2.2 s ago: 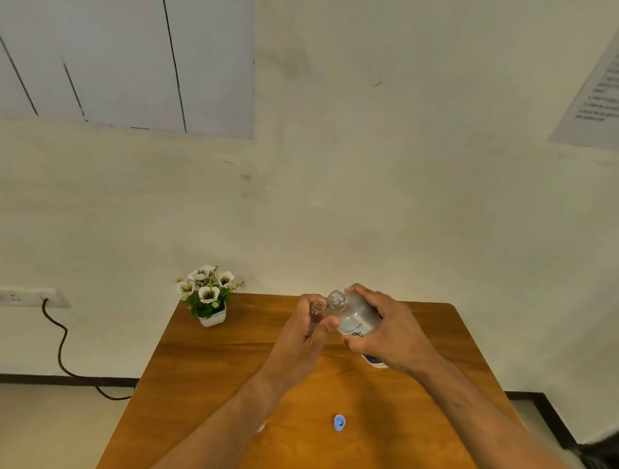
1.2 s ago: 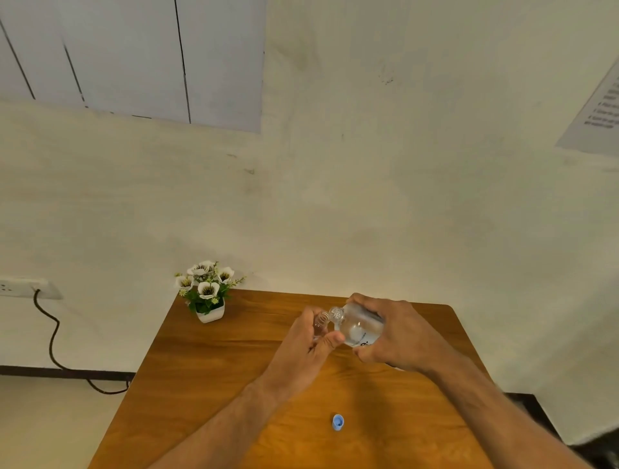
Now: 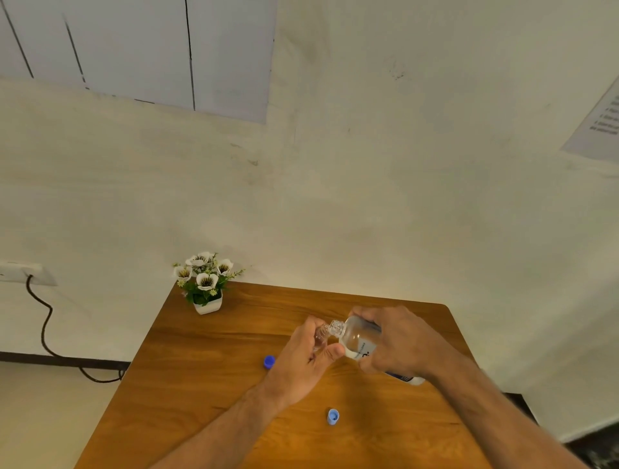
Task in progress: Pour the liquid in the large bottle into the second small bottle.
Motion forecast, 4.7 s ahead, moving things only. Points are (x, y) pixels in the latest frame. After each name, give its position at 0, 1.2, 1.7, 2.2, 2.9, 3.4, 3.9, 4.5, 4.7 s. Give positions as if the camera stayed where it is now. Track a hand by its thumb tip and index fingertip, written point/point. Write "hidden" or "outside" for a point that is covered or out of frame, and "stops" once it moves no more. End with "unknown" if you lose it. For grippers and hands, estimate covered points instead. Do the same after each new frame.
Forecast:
large clear bottle with blue label: (369, 345) (369, 355) (370, 358) (373, 361) (371, 368) (349, 348) (330, 338) stops
small clear bottle: (320, 337) (318, 346) (319, 349) (321, 352) (321, 357) (318, 372) (320, 402) (323, 407) (321, 410)
left hand: (345, 346)/(333, 332) (342, 354)/(331, 340) (343, 358)/(332, 340) (345, 363)/(333, 347) (343, 363)/(339, 355) (327, 379)/(330, 364) (332, 409)/(336, 391) (334, 416)/(335, 394) (335, 425)/(325, 383)
right hand: (355, 362)/(349, 301) (354, 374)/(347, 312) (356, 377)/(349, 313) (358, 382)/(350, 316) (355, 390)/(350, 329) (331, 357)/(351, 320) (313, 354)/(333, 323) (314, 359)/(330, 327) (315, 360)/(332, 327)

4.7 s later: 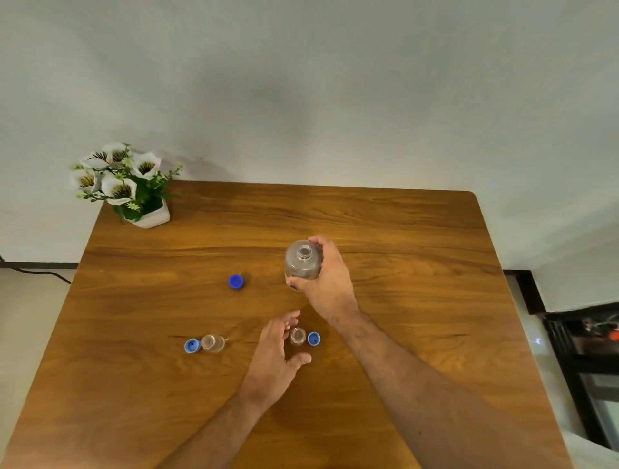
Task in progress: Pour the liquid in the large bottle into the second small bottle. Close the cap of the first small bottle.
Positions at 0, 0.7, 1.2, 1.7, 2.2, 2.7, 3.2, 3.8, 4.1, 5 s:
small clear bottle: (213, 343) (213, 343) (213, 343) (213, 344) (208, 279) (212, 221) (219, 191) (201, 177) (194, 185) (184, 175)
small light blue cap: (192, 345) (192, 345) (192, 345) (185, 350) (179, 256) (181, 181) (188, 153) (169, 112) (167, 120) (143, 86)
left hand: (311, 355)/(301, 310) (238, 355)/(238, 308) (170, 360)/(189, 317) (195, 353)/(196, 337) (190, 267)/(183, 248) (206, 202)/(186, 163) (183, 157)/(195, 121) (196, 131)/(170, 3) (176, 125)/(167, 6) (201, 116)/(187, 65)
right hand: (286, 285)/(310, 240) (298, 310)/(317, 291) (213, 361)/(222, 311) (208, 354)/(214, 333) (197, 300)/(205, 276) (191, 237)/(217, 191) (196, 211)/(211, 176) (180, 203)/(198, 154) (174, 206)/(189, 151) (168, 199)/(188, 153)

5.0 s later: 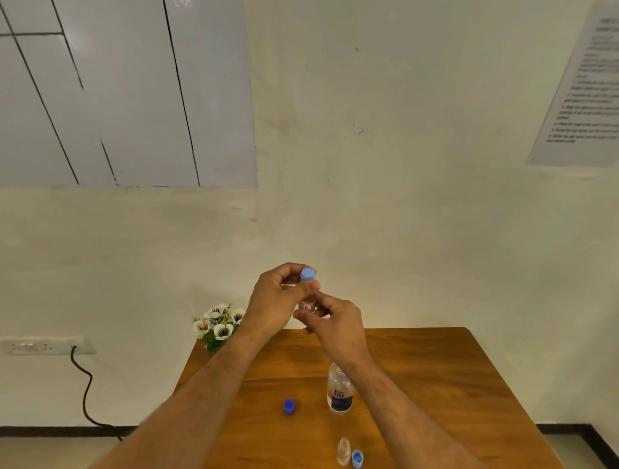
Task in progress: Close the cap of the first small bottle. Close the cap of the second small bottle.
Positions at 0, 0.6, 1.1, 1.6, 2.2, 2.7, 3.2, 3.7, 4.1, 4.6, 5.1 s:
small clear bottle: (343, 451) (343, 451) (343, 451) (343, 451) (343, 451) (343, 451) (343, 451) (344, 449) (348, 433) (370, 400) (360, 319)
small clear bottle: (307, 300) (309, 295) (311, 301) (281, 372) (281, 450) (276, 458) stops
small light blue cap: (308, 276) (308, 267) (311, 276) (281, 354) (281, 438) (274, 448) stops
small light blue cap: (357, 458) (357, 458) (357, 458) (357, 458) (357, 458) (357, 458) (357, 458) (357, 458) (357, 458) (357, 457) (336, 332)
left hand: (316, 281)/(314, 270) (326, 271)/(309, 261) (319, 281)/(318, 272) (287, 369)/(285, 349) (264, 429)/(264, 406) (257, 430)/(263, 409) (307, 412)/(316, 395) (306, 450)/(325, 423) (330, 465)/(329, 433) (366, 456)/(365, 441) (343, 332)/(345, 323)
right hand: (297, 310)/(301, 295) (298, 303)/(310, 287) (304, 316)/(308, 299) (274, 379)/(276, 363) (276, 454)/(283, 433) (274, 466)/(280, 432) (354, 435)/(340, 400) (342, 466)/(339, 428) (344, 444)/(344, 422) (364, 412)/(365, 392) (354, 326)/(359, 307)

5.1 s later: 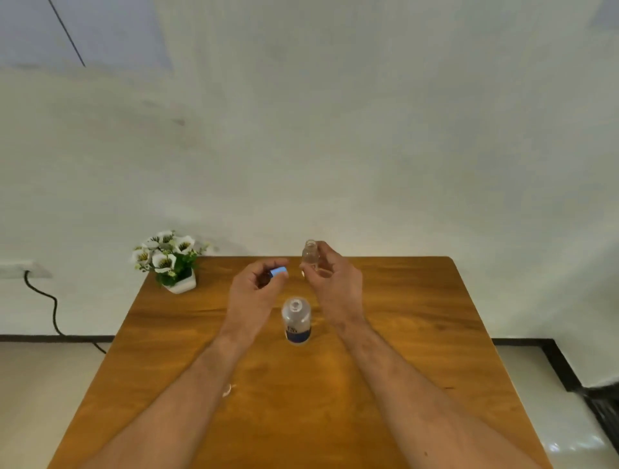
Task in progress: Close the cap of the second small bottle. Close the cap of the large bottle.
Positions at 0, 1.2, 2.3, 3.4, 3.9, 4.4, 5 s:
small clear bottle: (309, 256) (269, 187) (268, 198) (274, 234) (296, 351) (301, 393) (303, 394)
small light blue cap: (279, 272) (264, 158) (264, 174) (268, 205) (296, 338) (301, 384) (302, 386)
left hand: (285, 272)/(288, 262) (276, 166)/(281, 141) (266, 177)/(280, 143) (279, 213)/(282, 205) (299, 354)/(298, 329) (280, 385)/(277, 358) (282, 361)/(283, 346)
right hand: (301, 265)/(312, 241) (258, 205)/(274, 175) (260, 215)/(271, 186) (270, 243)/(274, 218) (289, 353)/(293, 339) (296, 397)/(302, 379) (307, 382)/(315, 366)

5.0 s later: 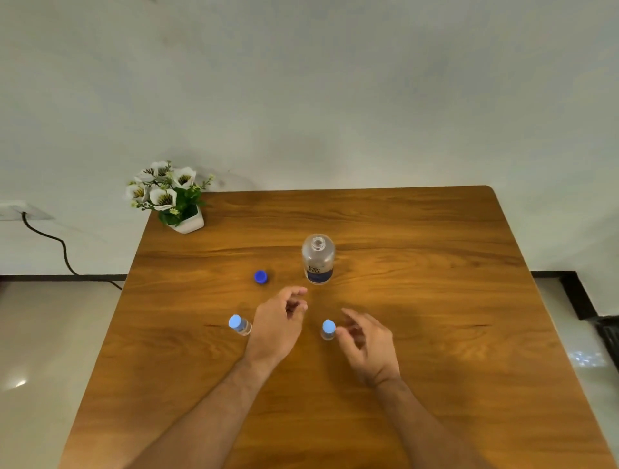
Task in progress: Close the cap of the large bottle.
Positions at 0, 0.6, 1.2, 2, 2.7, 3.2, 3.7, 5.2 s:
large clear bottle with blue label: (318, 259) (318, 253) (307, 234) (215, 47) outside (211, 4) (214, 36) (277, 254)
dark blue cap: (260, 277) (265, 263) (271, 248) outside outside outside outside (284, 241)
left hand: (306, 303)/(306, 287) (267, 278)/(265, 265) (283, 254)/(275, 246) outside outside outside outside (289, 275)/(289, 228)
right hand: (335, 324)/(340, 306) (304, 276)/(330, 238) (292, 253)/(316, 221) (194, 73)/(244, 8) (178, 15)/outside (185, 34)/outside (189, 63)/outside (275, 274)/(296, 237)

